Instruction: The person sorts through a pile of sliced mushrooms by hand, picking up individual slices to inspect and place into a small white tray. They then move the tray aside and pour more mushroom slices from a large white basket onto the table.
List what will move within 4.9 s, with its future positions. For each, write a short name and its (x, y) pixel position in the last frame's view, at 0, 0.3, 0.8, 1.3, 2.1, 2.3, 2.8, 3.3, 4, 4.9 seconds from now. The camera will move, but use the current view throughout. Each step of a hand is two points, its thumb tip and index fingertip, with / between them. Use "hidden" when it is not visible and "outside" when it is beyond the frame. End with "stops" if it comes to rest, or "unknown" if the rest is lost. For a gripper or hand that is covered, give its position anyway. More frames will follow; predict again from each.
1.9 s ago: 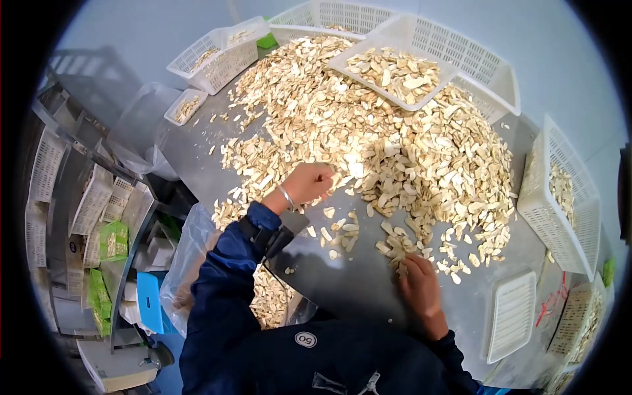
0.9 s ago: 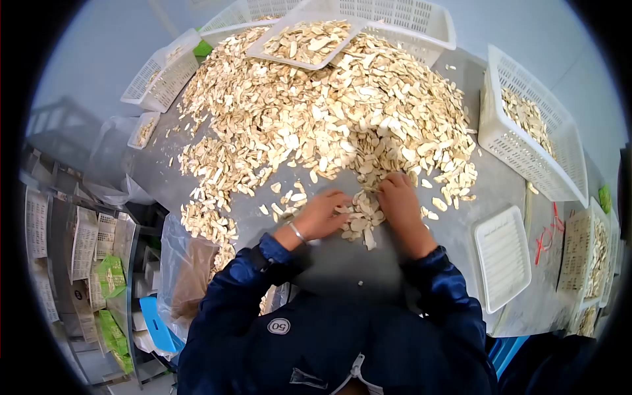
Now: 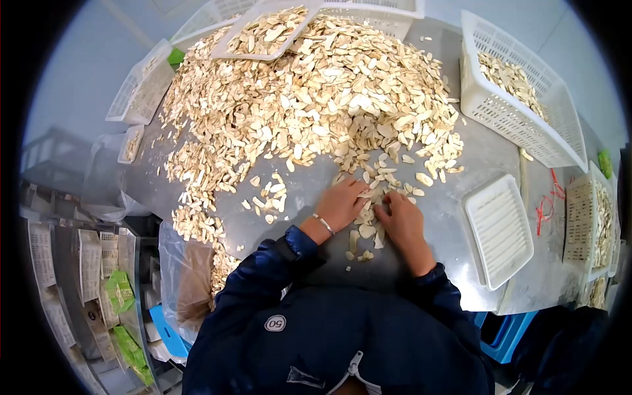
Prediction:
pale mushroom slice: hidden (351, 195) (356, 206) (358, 211) (358, 212) (360, 214) (360, 216) (358, 219) (365, 219) hidden
left hand: (364, 198)/(364, 186) (347, 203)/(347, 196) (351, 212)/(352, 208) (347, 214)/(350, 209) (355, 224)/(354, 206) (356, 228)/(354, 206) (356, 230)/(356, 202) (353, 231)/(353, 199) (359, 226)/(357, 229) (345, 222)/(337, 219)
right hand: (381, 206)/(388, 202) (390, 209)/(391, 205) (362, 213)/(365, 204) (366, 215)/(366, 217) (363, 218)/(360, 220) (362, 219)/(362, 223) (362, 220)/(361, 226) (359, 226)/(364, 229) (363, 219)/(364, 224) (399, 211)/(390, 212)

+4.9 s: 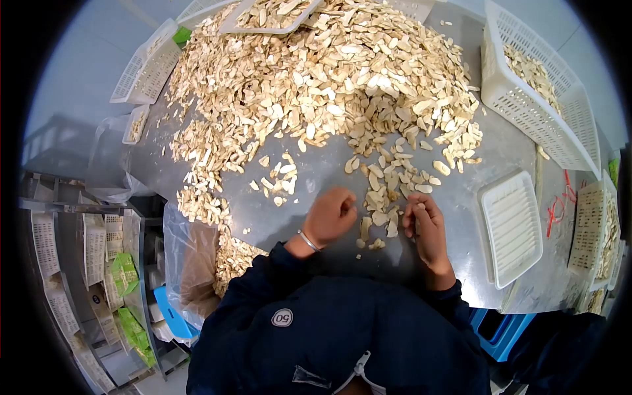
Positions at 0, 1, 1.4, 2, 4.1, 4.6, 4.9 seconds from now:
small mushroom slice: hidden (375, 207) (361, 216) (359, 228) hidden hidden hidden
left hand: (359, 208)/(350, 205) (351, 206)/(351, 190) (355, 218)/(354, 197) (352, 229)/(354, 206) unknown
right hand: (417, 201)/(407, 201) (377, 218)/(383, 203) (358, 224)/(364, 215) (358, 234)/(361, 226) unknown

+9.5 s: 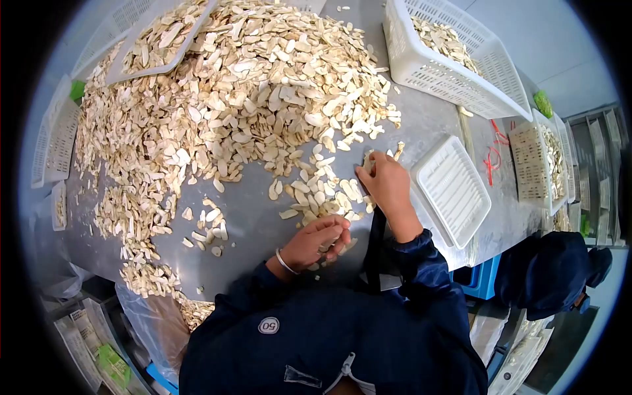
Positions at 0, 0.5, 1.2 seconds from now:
handful of mushroom slices: (329, 244) (328, 243) (343, 246)
pale mushroom slice: hidden (368, 175) (384, 239)
left hand: (339, 225)/(349, 229) (336, 225)/(346, 225) (348, 241)/(354, 236)
right hand: (362, 170)/(374, 163) (375, 181)/(379, 174) (391, 245)/(385, 233)

